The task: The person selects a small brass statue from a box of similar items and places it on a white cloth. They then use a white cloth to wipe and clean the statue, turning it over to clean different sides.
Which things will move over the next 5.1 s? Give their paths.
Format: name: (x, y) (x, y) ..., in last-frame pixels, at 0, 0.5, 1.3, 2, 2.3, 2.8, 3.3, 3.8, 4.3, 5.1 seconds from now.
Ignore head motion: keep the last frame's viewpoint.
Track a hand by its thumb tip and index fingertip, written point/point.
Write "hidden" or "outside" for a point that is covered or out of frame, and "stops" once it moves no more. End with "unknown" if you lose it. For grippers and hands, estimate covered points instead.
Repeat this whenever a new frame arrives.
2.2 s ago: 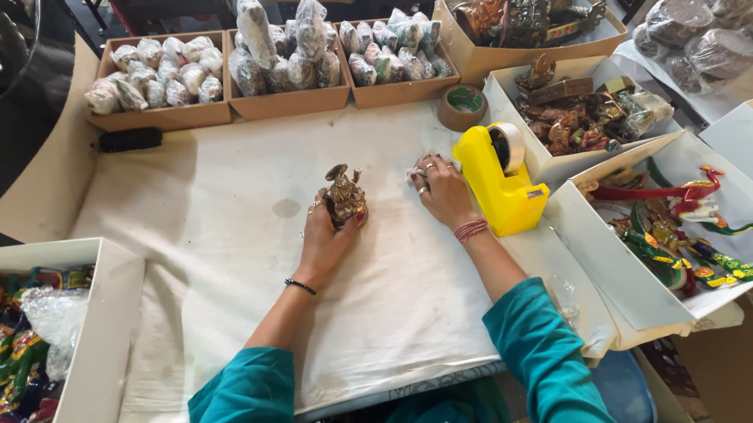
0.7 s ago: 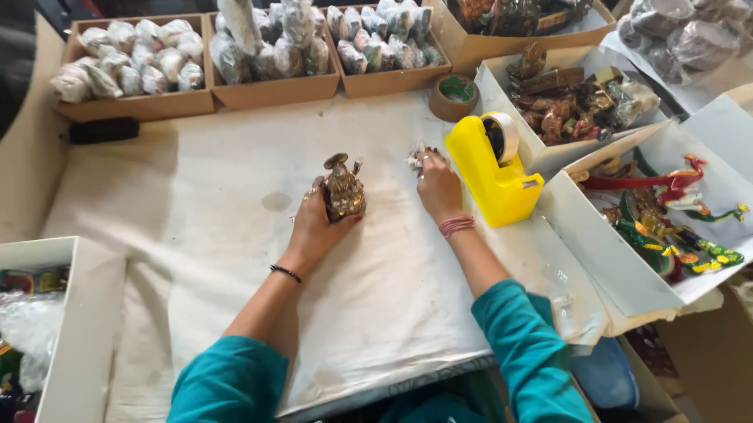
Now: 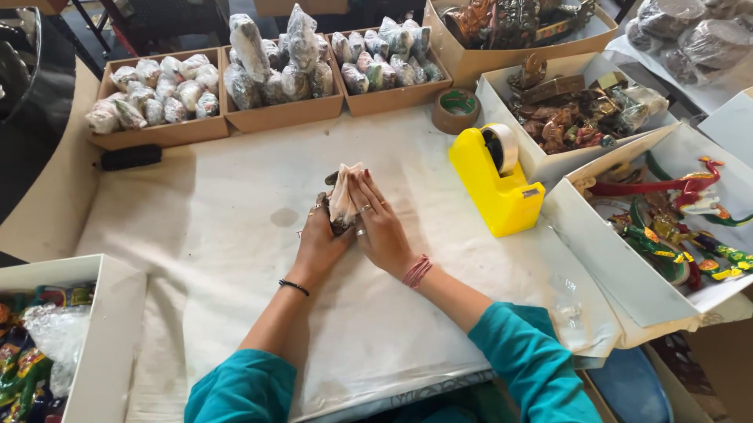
small brass statue: (337, 207) (341, 204) (342, 205) (335, 200) (337, 202) (340, 201) (344, 206) (346, 205) (349, 213) (352, 211)
small white wiping cloth: (345, 193) (349, 201) (353, 201) (359, 183) (359, 185) (356, 179) (368, 194) (368, 183) (369, 200) (372, 203)
left hand: (353, 227)/(342, 197) (349, 230)/(337, 192) (349, 230)/(339, 194) (357, 223)/(342, 193) (355, 223)/(344, 195) (350, 227)/(342, 195) (362, 228)/(342, 201) (359, 228)/(339, 200) (364, 237)/(351, 201) (369, 239)/(353, 203)
right hand: (365, 222)/(351, 179) (346, 235)/(361, 183) (332, 244)/(358, 188) (325, 251)/(350, 192) (330, 243)/(346, 208) (343, 227)/(352, 196) (378, 199)/(373, 185) (385, 184)/(373, 173) (375, 189)/(365, 190) (384, 186)/(372, 198)

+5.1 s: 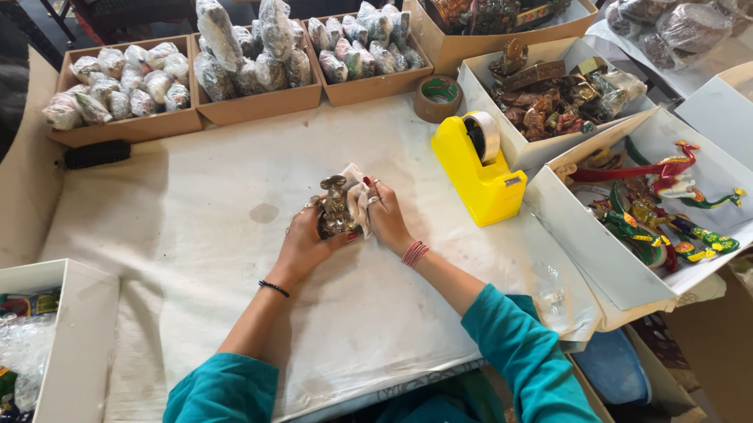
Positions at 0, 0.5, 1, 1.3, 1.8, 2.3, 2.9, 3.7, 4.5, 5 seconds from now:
small brass statue: (335, 208) (324, 204) (323, 205) (324, 204) (319, 199) (322, 196) (322, 199) (325, 200) (334, 205) (335, 204)
small white wiping cloth: (356, 199) (345, 205) (344, 209) (345, 209) (339, 212) (329, 215) (338, 208) (376, 189) (341, 200) (329, 208)
left hand: (354, 236)/(336, 200) (341, 230)/(324, 196) (339, 232)/(319, 191) (339, 233)/(324, 196) (342, 225)/(312, 186) (340, 223)/(314, 183) (340, 224)/(313, 183) (347, 226)/(313, 183) (348, 233)/(323, 188) (353, 235)/(329, 194)
right hand: (367, 181)/(356, 193) (345, 199)/(354, 196) (352, 197)/(353, 195) (346, 202)/(354, 199) (347, 217)/(348, 209) (342, 227)/(336, 218) (346, 216)/(341, 205) (382, 186)/(367, 178) (350, 216)/(340, 203) (347, 213)/(334, 203)

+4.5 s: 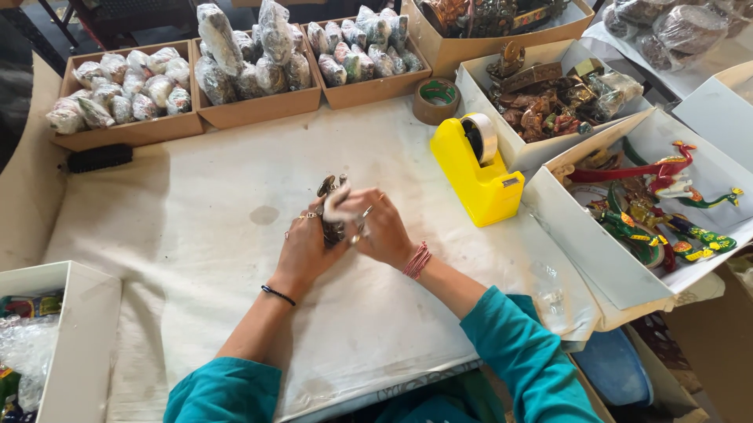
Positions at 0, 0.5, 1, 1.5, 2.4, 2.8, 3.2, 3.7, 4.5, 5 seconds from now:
small white wiping cloth: (340, 206) (328, 213) (337, 212) (340, 212) (377, 176) (350, 191) (350, 192) (361, 197) (358, 177) (366, 177)
right hand: (349, 221)/(339, 208) (346, 218)/(333, 208) (350, 217)/(335, 209) (351, 211)/(341, 207) (383, 171)/(383, 158) (357, 200)/(347, 187) (351, 195)/(347, 189) (367, 191)/(363, 189) (369, 177)/(364, 164) (370, 185)/(365, 164)

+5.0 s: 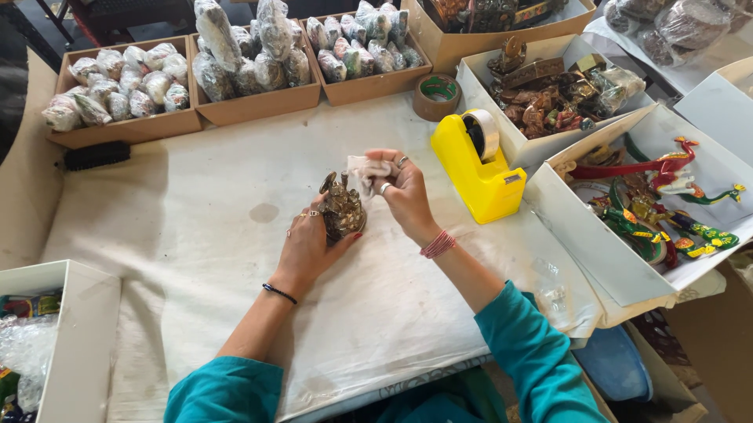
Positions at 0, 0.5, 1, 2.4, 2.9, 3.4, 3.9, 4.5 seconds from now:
small white wiping cloth: (368, 173) (360, 197) (359, 195) (314, 226) (331, 228) (331, 226) (333, 227) (349, 199)
left hand: (356, 235)/(322, 190) (357, 236)/(322, 190) (355, 236)/(323, 190) (348, 242)/(338, 211) (343, 240)/(334, 196) (346, 242)/(335, 200) (348, 243)/(337, 199) (361, 238)/(332, 195)
right hand: (372, 181)/(368, 159) (355, 200)/(349, 187) (361, 197)/(359, 187) (332, 227)/(316, 213) (342, 238)/(336, 221) (342, 228)/(335, 215) (346, 226)/(340, 221) (361, 208)/(359, 195)

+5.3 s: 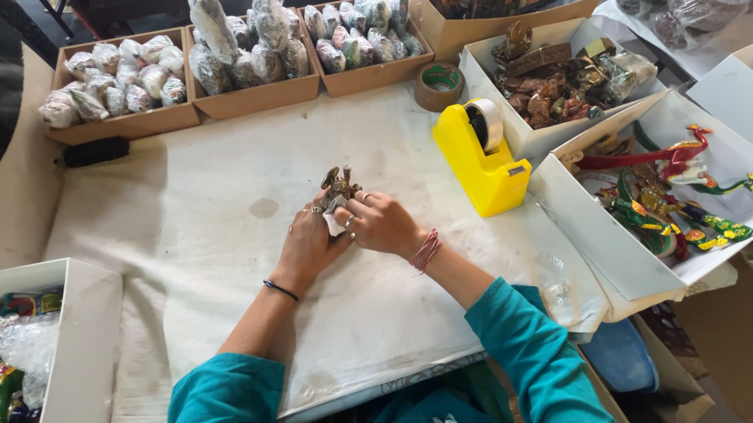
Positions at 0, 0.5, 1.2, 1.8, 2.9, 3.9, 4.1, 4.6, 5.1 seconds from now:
small brass statue: (338, 197) (340, 196) (316, 192) (301, 190) (305, 187) (298, 186) (307, 193) (300, 186) (300, 192)
small white wiping cloth: (334, 219) (330, 229) (379, 180) (377, 183) (306, 209) (310, 199) (327, 191) (304, 207) (323, 194)
left hand: (350, 235)/(333, 188) (348, 237)/(334, 190) (323, 210)/(323, 196) (310, 201)/(314, 188) (336, 215)/(312, 186) (337, 217)/(306, 183) (342, 219)/(307, 183) (336, 221)/(326, 190) (335, 217)/(302, 182)
right hand: (350, 220)/(346, 216) (345, 237)/(338, 223) (388, 160)/(377, 167) (376, 179)/(369, 173) (324, 231)/(306, 221) (330, 223)/(318, 197) (334, 214)/(331, 189) (322, 236)/(309, 210) (330, 224)/(325, 192)

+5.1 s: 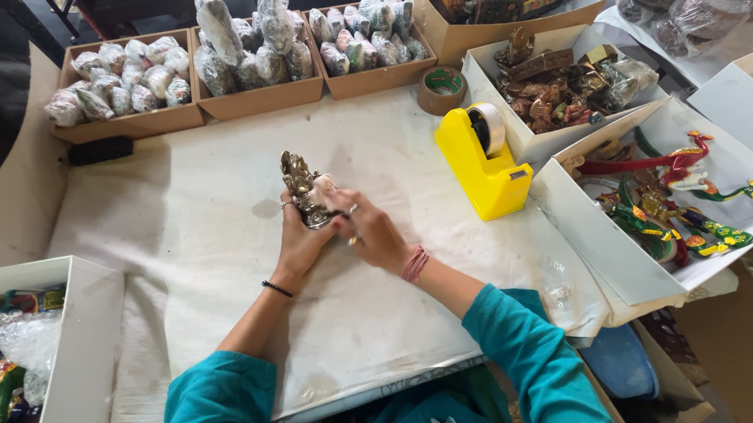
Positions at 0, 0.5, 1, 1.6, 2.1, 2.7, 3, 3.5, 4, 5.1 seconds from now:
small brass statue: (304, 192) (301, 192) (294, 187) (301, 189) (302, 191) (284, 190) (291, 192) (296, 197) (322, 204) (286, 200)
small white wiping cloth: (327, 194) (319, 193) (313, 197) (315, 194) (324, 187) (300, 205) (319, 190) (324, 191) (336, 188) (303, 226)
left hand: (338, 217)/(306, 182) (338, 217)/(306, 184) (335, 215)/(305, 183) (339, 215)/(307, 182) (336, 218)/(304, 182) (280, 196)/(301, 186) (292, 193)/(300, 190) (291, 202)/(304, 189) (321, 202)/(297, 181) (287, 193)/(278, 184)
right hand: (334, 224)/(329, 191) (329, 231)/(324, 198) (324, 239)/(321, 199) (330, 222)/(323, 191) (333, 214)/(329, 192) (317, 248)/(310, 210) (324, 235)/(322, 195) (322, 235)/(326, 197) (348, 213)/(345, 196) (316, 252)/(311, 227)

